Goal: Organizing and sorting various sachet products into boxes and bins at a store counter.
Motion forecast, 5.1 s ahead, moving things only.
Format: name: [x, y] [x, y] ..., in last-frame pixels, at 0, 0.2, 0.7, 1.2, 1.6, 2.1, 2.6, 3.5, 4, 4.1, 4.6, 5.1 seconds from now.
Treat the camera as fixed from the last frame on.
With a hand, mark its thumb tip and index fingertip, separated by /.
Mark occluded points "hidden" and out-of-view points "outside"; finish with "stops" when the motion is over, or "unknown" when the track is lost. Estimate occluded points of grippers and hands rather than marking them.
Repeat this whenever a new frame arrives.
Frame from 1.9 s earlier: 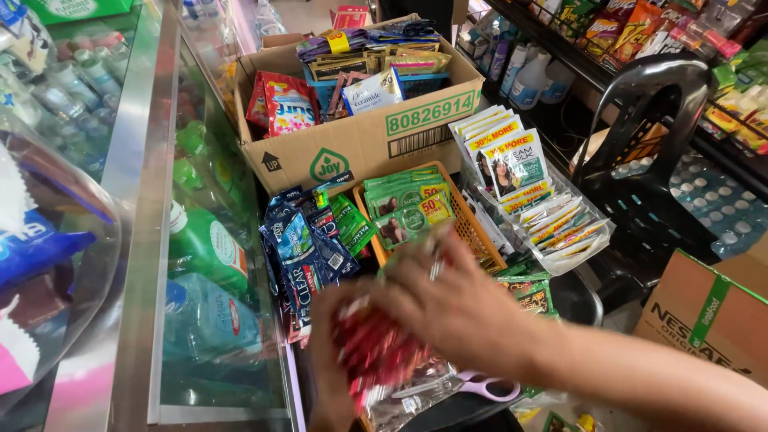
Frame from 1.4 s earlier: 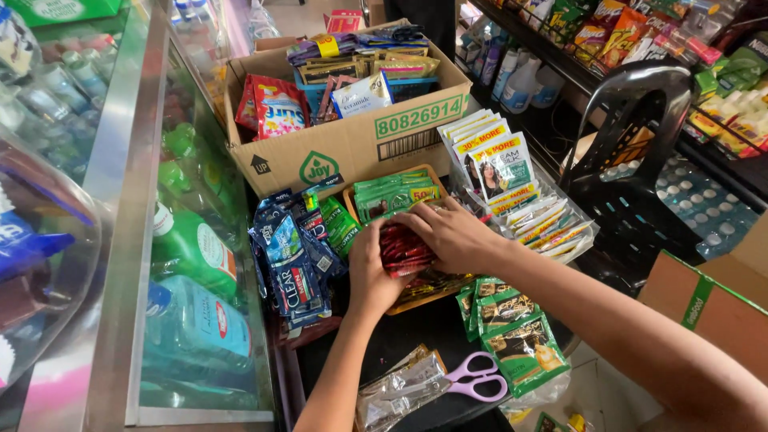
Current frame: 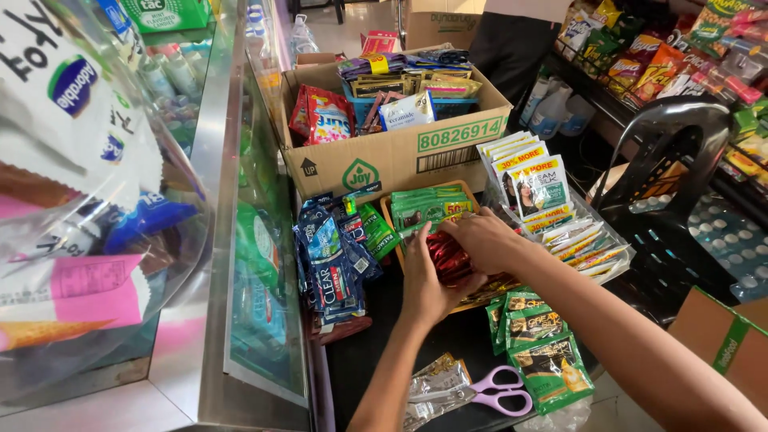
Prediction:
bundle of red sachets: [450, 258] [444, 253] [439, 247] [443, 252] [455, 249] [464, 242] [472, 247] [430, 244] [437, 255] [435, 259] [441, 254] [453, 252]
left hand: [490, 290]/[428, 222] [478, 270]/[424, 224] [441, 253]/[414, 212] [438, 274]/[425, 217] [444, 276]/[430, 242] [452, 273]/[437, 226] [465, 269]/[463, 228] [509, 264]/[486, 217] [453, 241]/[435, 223] [453, 244]/[440, 222] [433, 253]/[441, 216] [440, 245]/[432, 211]
right hand: [471, 264]/[445, 231] [463, 270]/[441, 225] [470, 246]/[440, 204] [470, 259]/[449, 215] [473, 295]/[474, 230] [427, 338]/[434, 285] [426, 335]/[420, 288] [426, 331]/[420, 289] [450, 273]/[453, 260] [462, 245]/[462, 232] [476, 243]/[467, 239] [529, 270]/[542, 252]

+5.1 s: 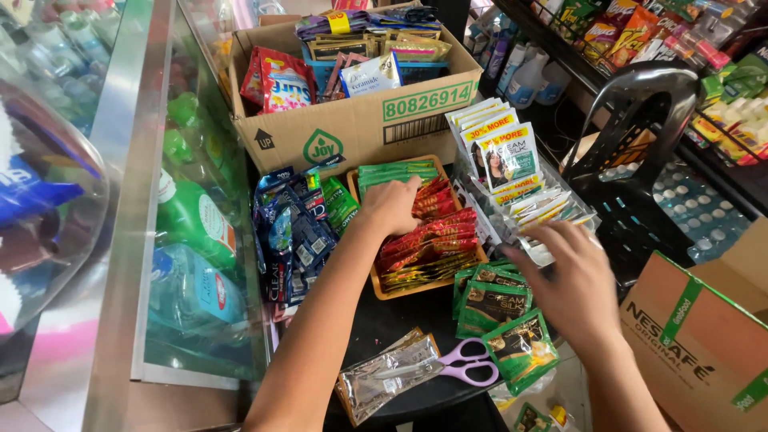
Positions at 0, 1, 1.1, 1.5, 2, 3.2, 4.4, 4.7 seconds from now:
bundle of red sachets: [430, 232] [418, 229] [413, 233] stops
stack of green Cream Silk sachets: [505, 324] [485, 304] [485, 303] [490, 315] [505, 308] [353, 359] [335, 395] [335, 395]
pile of dark blue Clear sachets: [295, 235] [295, 235] [295, 235] [295, 235] [295, 235] [295, 235] [289, 227] [295, 217]
left hand: [416, 224]/[408, 188] [474, 209]/[441, 174] [479, 228]/[452, 187] [449, 316]/[456, 284] [483, 326]/[459, 281] [358, 349]/[312, 328] [322, 263]/[264, 240] [302, 248]/[258, 229]
right hand: [508, 253]/[521, 234] [463, 321]/[528, 270] [463, 317]/[526, 262] [477, 344]/[509, 265] [494, 324]/[532, 269] [403, 388]/[406, 350] [296, 232]/[320, 193] [315, 228]/[334, 202]

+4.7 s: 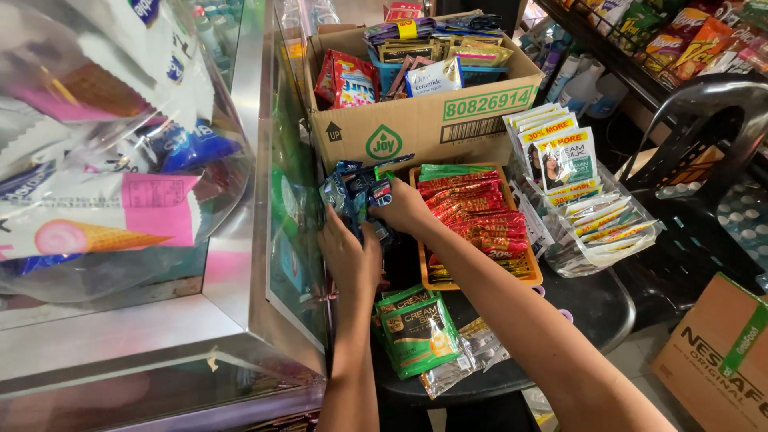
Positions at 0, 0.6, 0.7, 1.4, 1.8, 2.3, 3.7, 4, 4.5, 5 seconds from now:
pile of dark blue Clear sachets: [355, 199] [359, 204] [356, 205] [359, 211] [358, 211] [357, 214] [357, 202] [356, 202] [354, 229] [424, 216]
left hand: [365, 223]/[329, 204] [377, 225]/[340, 203] [380, 228]/[338, 205] [380, 238]/[346, 212] [370, 231]/[344, 211] [367, 226]/[343, 210] [364, 228]/[358, 224] [360, 248]/[341, 206] outside unknown
right hand: [371, 211]/[388, 188] [399, 254]/[415, 222] [416, 290]/[426, 268] [435, 322]/[441, 309] [435, 323]/[442, 315] [434, 325]/[443, 316] [362, 217]/[363, 206] [354, 228]/[351, 209] [346, 242]/[327, 222] outside

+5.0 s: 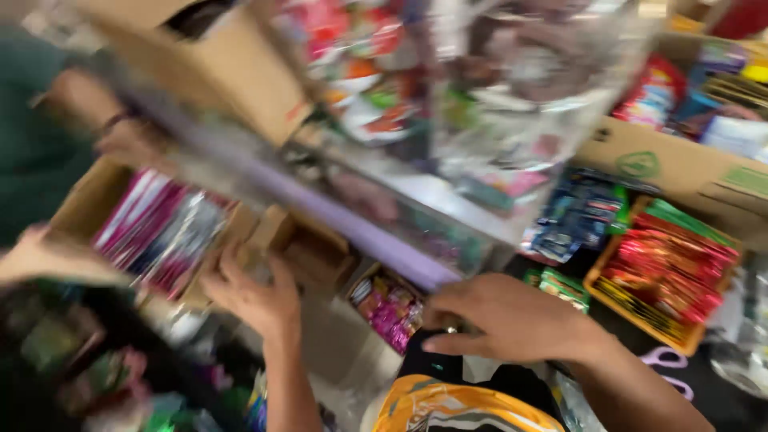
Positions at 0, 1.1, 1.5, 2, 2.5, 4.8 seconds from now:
small cardboard box of pink and white sachets: [154, 230] [228, 249] [278, 248] [449, 358] [672, 406] [716, 308]
left hand: [267, 254]/[234, 241] [202, 283]/[217, 264] [237, 289]/[252, 262] [379, 378]/[390, 345] outside/[521, 410] unknown
right hand: [432, 351]/[438, 327] [232, 216]/[248, 213] [280, 215]/[294, 203] [501, 362]/[491, 289] outside outside

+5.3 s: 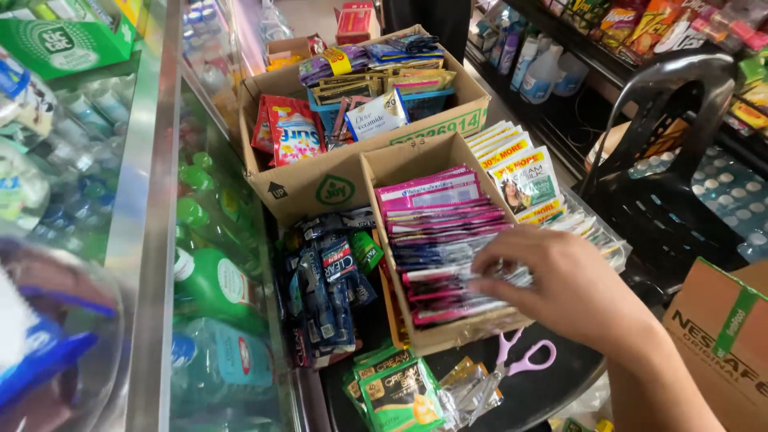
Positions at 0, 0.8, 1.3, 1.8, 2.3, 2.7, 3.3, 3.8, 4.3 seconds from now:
small cardboard box of pink and white sachets: [444, 246] [459, 298] [464, 299] [466, 276] [459, 267] [456, 302] [384, 326] [383, 323] [373, 325]
right hand: [475, 273]/[481, 251] [490, 346]/[467, 298] [528, 287]/[549, 257] [429, 360]/[567, 333] [423, 365]/[560, 333] [487, 382]/[619, 321] [476, 340]/[494, 222] [479, 331]/[474, 219] [467, 333]/[489, 243]

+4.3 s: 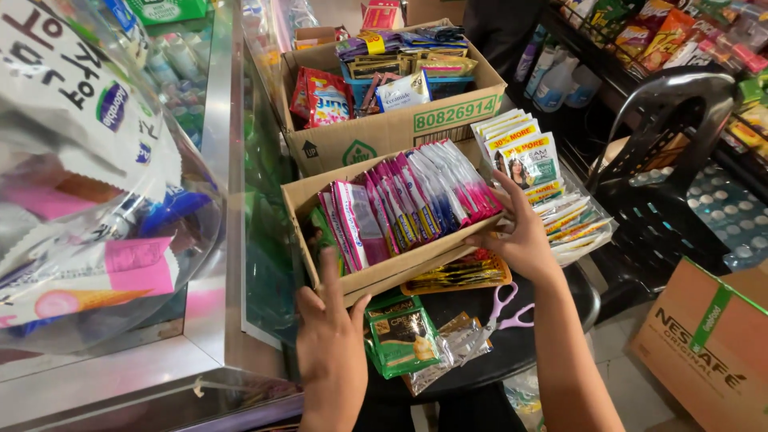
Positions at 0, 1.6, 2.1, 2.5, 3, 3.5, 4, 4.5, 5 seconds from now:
bundle of red sachets: hidden [441, 198] [441, 198] [441, 198] [455, 208] [451, 206] [445, 195] [446, 215] [453, 209]
small cardboard box of pink and white sachets: [396, 216] [561, 354] [532, 330] [524, 325] [524, 327] [520, 325] [519, 328] [514, 329] [518, 319]
right hand: [469, 246]/[494, 173] [664, 324]/[673, 301] [617, 305]/[635, 287] [604, 334]/[628, 304] [602, 334]/[627, 306] [597, 327]/[622, 301] stops

